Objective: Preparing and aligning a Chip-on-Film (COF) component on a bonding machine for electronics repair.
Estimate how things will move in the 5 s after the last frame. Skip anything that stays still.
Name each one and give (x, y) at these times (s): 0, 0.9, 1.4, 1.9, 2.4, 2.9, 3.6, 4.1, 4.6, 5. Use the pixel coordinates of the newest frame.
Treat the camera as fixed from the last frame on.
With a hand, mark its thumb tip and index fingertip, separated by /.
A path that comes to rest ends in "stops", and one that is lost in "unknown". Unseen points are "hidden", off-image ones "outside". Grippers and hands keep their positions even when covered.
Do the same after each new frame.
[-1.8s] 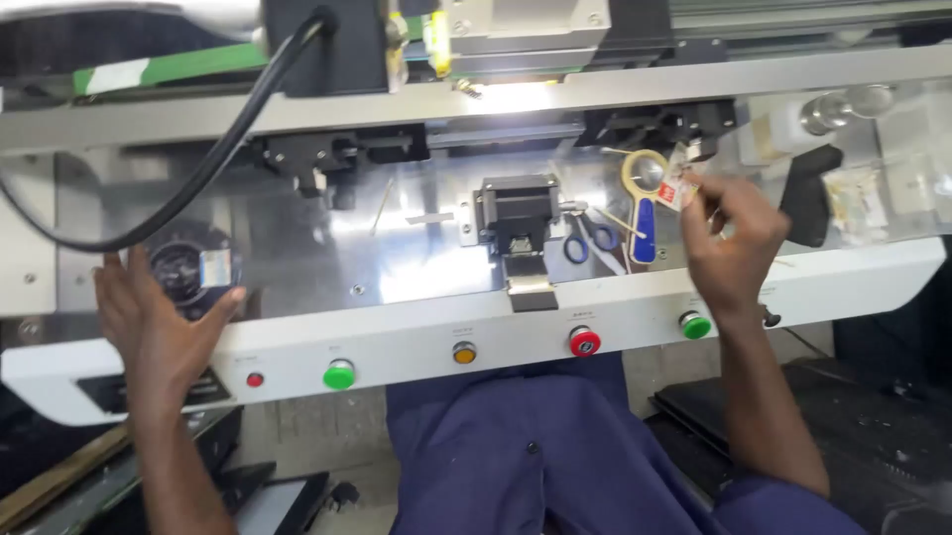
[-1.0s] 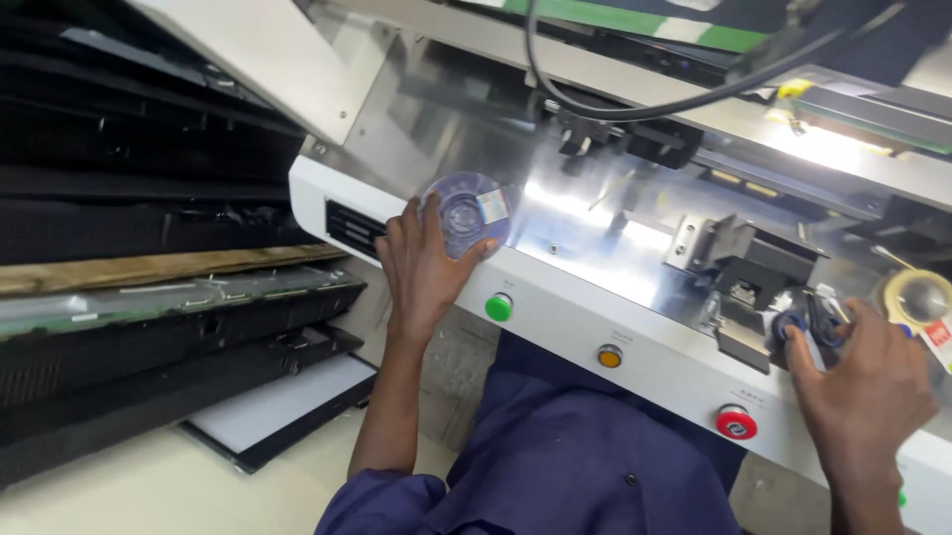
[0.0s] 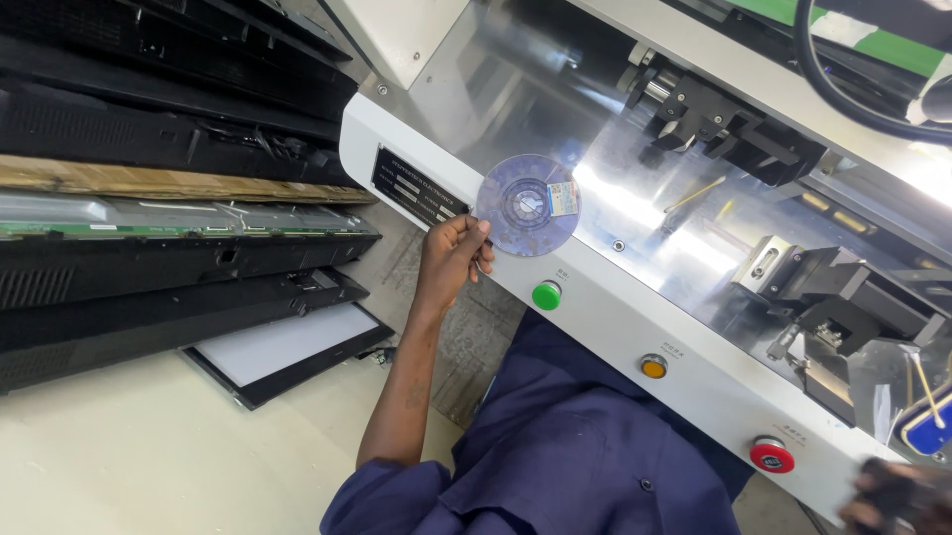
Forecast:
clear plastic tape reel: (528, 205) (522, 218) (522, 219) (522, 219) (521, 220) (521, 221) (521, 221) (519, 222) (517, 223) (501, 222)
blue-handled scissors: (890, 498) (596, 308) (568, 300) (586, 305) (556, 310) (550, 313) (552, 318) (585, 327) (587, 327) (552, 307)
left hand: (486, 225)/(493, 241) (480, 233)/(490, 252) (483, 235)/(491, 254) (482, 235)/(489, 253) (479, 238)/(488, 252) (508, 276)/(515, 280) (515, 282)/(516, 283) (523, 278)/(523, 282) (520, 279)/(520, 283) (480, 281)/(481, 286)
right hand: (843, 515)/(843, 468) (616, 340)/(620, 306) (585, 331)/(593, 294) (606, 341)/(618, 303) (579, 343)/(586, 301) (575, 346)/(579, 303) (578, 351)/(582, 307) (608, 358)/(612, 320) (611, 359)/(614, 318) (581, 339)/(582, 293)

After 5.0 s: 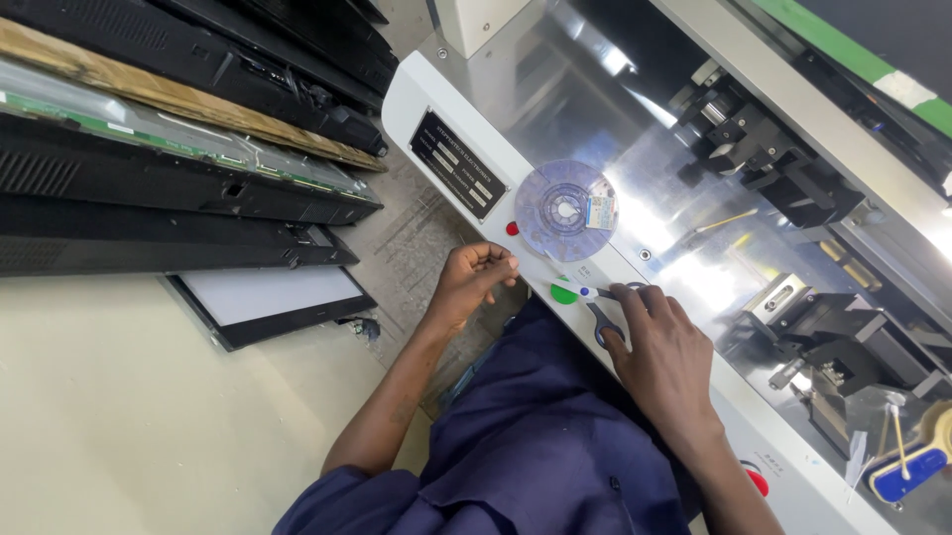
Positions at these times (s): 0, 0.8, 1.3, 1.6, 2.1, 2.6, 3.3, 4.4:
blue-handled scissors: (591, 297) (535, 224) (530, 218) (532, 217) (533, 213) (532, 213) (623, 199) (659, 203)
thin strip of bonding tape: hidden hidden hidden hidden hidden hidden (518, 217) (652, 315)
left hand: (518, 260)/(515, 266) (486, 227)/(488, 233) (491, 218)/(493, 224) (491, 212)/(492, 222) (494, 213)/(495, 222) (496, 213)/(495, 221) (511, 243)/(509, 245) (587, 298)/(575, 326)
right hand: (606, 335)/(616, 290) (571, 261)/(567, 225) (574, 261)/(565, 229) (576, 262)/(567, 229) (574, 261)/(567, 226) (574, 260)/(566, 228) (635, 236)/(652, 217) (691, 318)/(667, 311)

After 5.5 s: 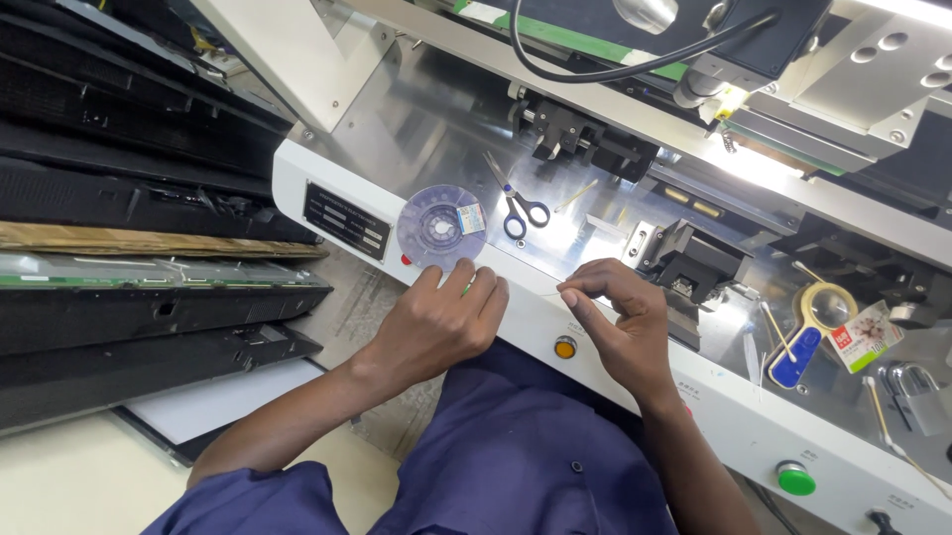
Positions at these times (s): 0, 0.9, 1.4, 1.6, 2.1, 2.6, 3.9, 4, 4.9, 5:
thin strip of bonding tape: (538, 294) (659, 356) (662, 359) (662, 358) (796, 323) (816, 191) (787, 183) (786, 185) stops
left hand: (488, 285)/(483, 294) (654, 363)/(662, 349) (653, 359)/(663, 357) (655, 359)/(665, 355) (571, 343)/(574, 334) (567, 339)/(568, 340) (782, 185)/(787, 183) (781, 185)/(788, 183) (775, 189)/(783, 185) (773, 189)/(779, 186)
right hand: (563, 288)/(557, 287) (668, 359)/(659, 352) (666, 359)/(668, 353) (665, 360)/(669, 353) (830, 335)/(829, 333) (858, 202)/(858, 202) (787, 191)/(788, 183) (783, 193)/(786, 185) (791, 196)/(797, 187) (788, 198)/(794, 189)

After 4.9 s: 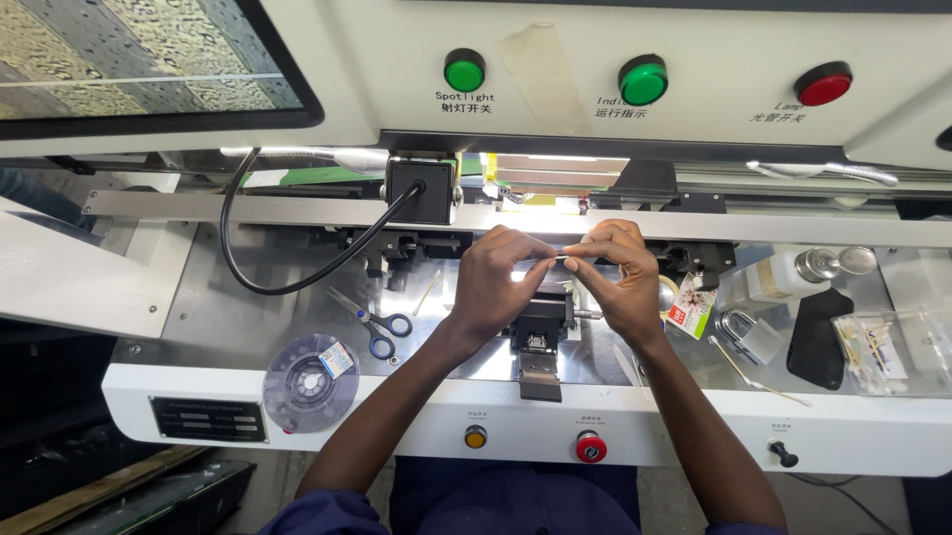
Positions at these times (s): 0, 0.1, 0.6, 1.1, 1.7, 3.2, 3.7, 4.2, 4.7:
thin strip of bonding tape: (561, 256) (560, 257) (552, 254) (565, 213) (546, 210) stops
left hand: (551, 258)/(555, 253) (550, 258)/(553, 254) (553, 257)/(552, 232) (510, 221)/(508, 221) (512, 219)/(511, 212) (508, 222)/(511, 208) (508, 221)/(510, 205) (510, 232)/(514, 218) (510, 214)/(505, 213)
right hand: (563, 259)/(564, 250) (563, 261)/(564, 253) (577, 251)/(581, 245) (597, 217)/(599, 209) (574, 218)/(572, 208) (572, 217)/(578, 214) (575, 217)/(590, 220) (577, 215)/(596, 220) (579, 217)/(599, 223)

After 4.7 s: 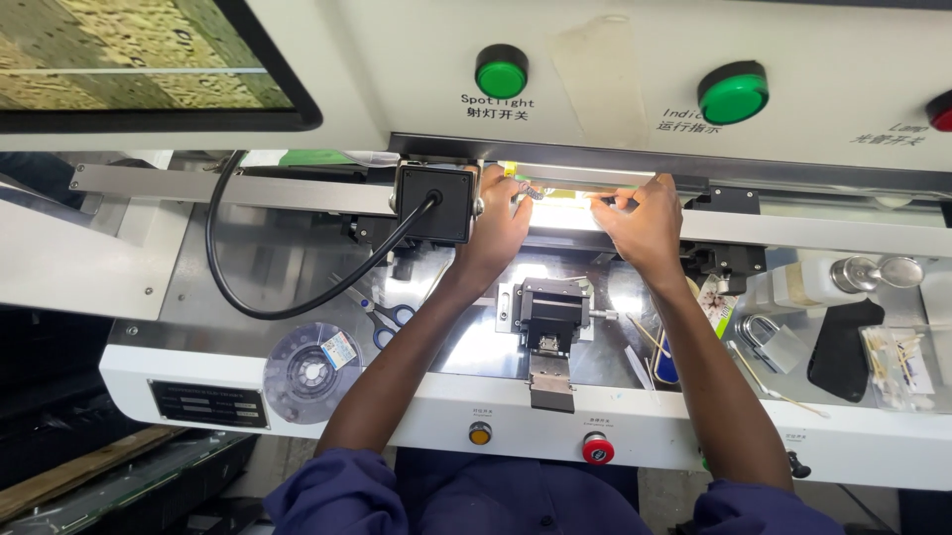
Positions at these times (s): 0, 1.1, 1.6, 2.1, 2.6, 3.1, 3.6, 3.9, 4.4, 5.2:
thin strip of bonding tape: (564, 201) (563, 199) (562, 199) (561, 200) (562, 200) (563, 200) (563, 200) (563, 200) (564, 197) (544, 199)
right hand: (602, 210)/(623, 218) (595, 208)/(621, 219) (592, 206)/(618, 218) (597, 206)/(620, 217) (596, 210)/(615, 220) (597, 210)/(613, 217) (594, 207)/(614, 217) (595, 207)/(613, 218) (600, 208)/(615, 214) (564, 213)/(551, 203)

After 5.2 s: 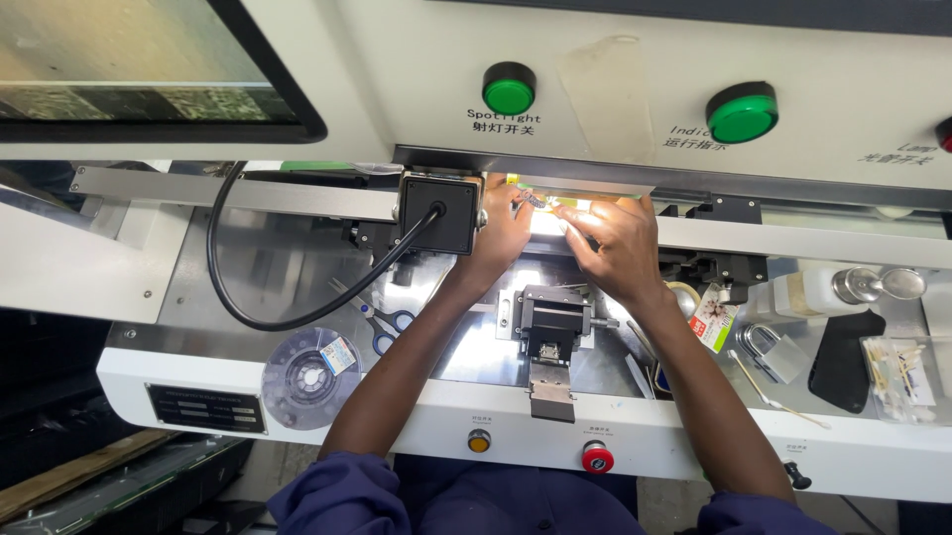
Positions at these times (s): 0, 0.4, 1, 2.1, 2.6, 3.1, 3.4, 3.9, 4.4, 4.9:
thin strip of bonding tape: (547, 208) (545, 209) (548, 209) (547, 209) (546, 208) (549, 210) (555, 212) (562, 210) (570, 210) (576, 209)
left hand: (528, 203)/(521, 210) (526, 203)/(517, 211) (515, 212)/(520, 214) (508, 218)/(527, 217) (509, 212)/(516, 198) (508, 214)/(528, 214) (510, 213)/(537, 215) (511, 211)/(537, 215) (525, 214)/(550, 221) (523, 214)/(559, 220)
right hand: (567, 223)/(555, 212) (564, 227)/(556, 216) (571, 230)/(561, 219) (571, 229)/(560, 217) (571, 228)/(561, 219) (571, 229)/(562, 219) (578, 228)/(566, 219) (592, 227)/(578, 219) (592, 227)/(576, 219) (609, 214)/(589, 213)

